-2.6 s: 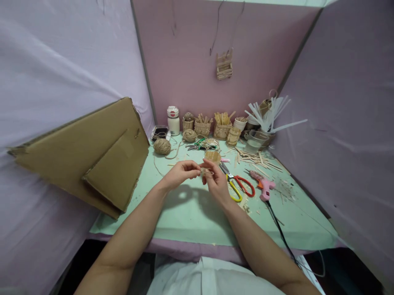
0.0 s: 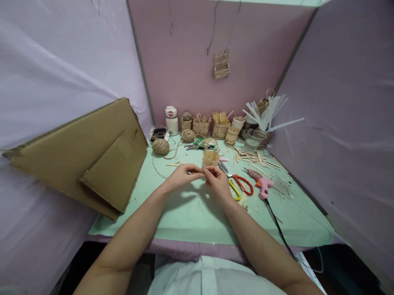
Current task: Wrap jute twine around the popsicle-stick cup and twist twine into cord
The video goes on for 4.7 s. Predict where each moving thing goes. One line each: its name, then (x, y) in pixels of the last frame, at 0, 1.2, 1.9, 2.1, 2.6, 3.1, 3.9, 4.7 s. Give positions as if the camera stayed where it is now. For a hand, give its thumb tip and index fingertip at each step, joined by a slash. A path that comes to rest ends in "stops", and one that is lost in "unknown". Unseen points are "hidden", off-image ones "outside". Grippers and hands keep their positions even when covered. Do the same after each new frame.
right hand: (204, 169)/(204, 170) (206, 170)/(204, 169) (207, 169)/(207, 170) (206, 169)/(206, 171) (217, 163)/(216, 167) (213, 166)/(211, 162) (205, 171)/(202, 168) (208, 167)/(206, 170)

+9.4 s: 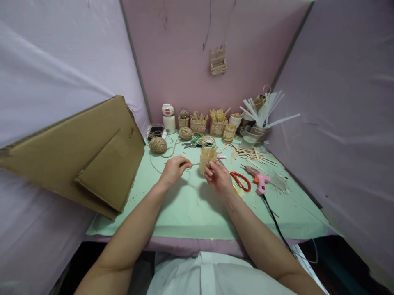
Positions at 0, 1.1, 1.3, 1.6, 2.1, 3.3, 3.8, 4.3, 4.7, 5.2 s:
left hand: (192, 164)/(192, 167) (198, 174)/(198, 173) (196, 176)/(196, 174) (189, 171)/(188, 170) (195, 165)/(194, 165) (198, 170)/(198, 170) (199, 170)/(199, 169) (197, 170)/(198, 170) (200, 169)/(200, 171) (200, 170)/(200, 171)
right hand: (211, 163)/(213, 165) (201, 169)/(201, 171) (204, 168)/(204, 170) (206, 167)/(206, 170) (201, 171)/(202, 168) (200, 170)/(201, 174) (204, 169)/(205, 167) (201, 169)/(202, 173) (204, 165)/(205, 165) (203, 167)/(203, 168)

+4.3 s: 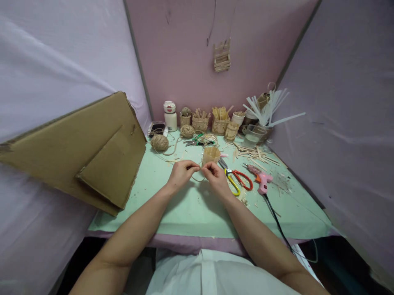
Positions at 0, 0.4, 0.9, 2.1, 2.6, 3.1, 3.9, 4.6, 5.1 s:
right hand: (203, 168)/(204, 171) (206, 164)/(206, 163) (205, 165)/(204, 166) (201, 167)/(204, 176) (203, 167)/(204, 171) (206, 168)/(207, 167) stops

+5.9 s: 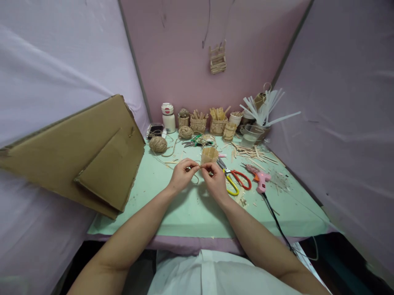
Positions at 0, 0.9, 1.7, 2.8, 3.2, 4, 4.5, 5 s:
right hand: (203, 168)/(202, 168) (202, 170)/(203, 171) (203, 167)/(203, 169) (205, 164)/(205, 168) (209, 161)/(209, 167) (209, 162)/(208, 162) (203, 165)/(202, 165) (209, 161)/(210, 165)

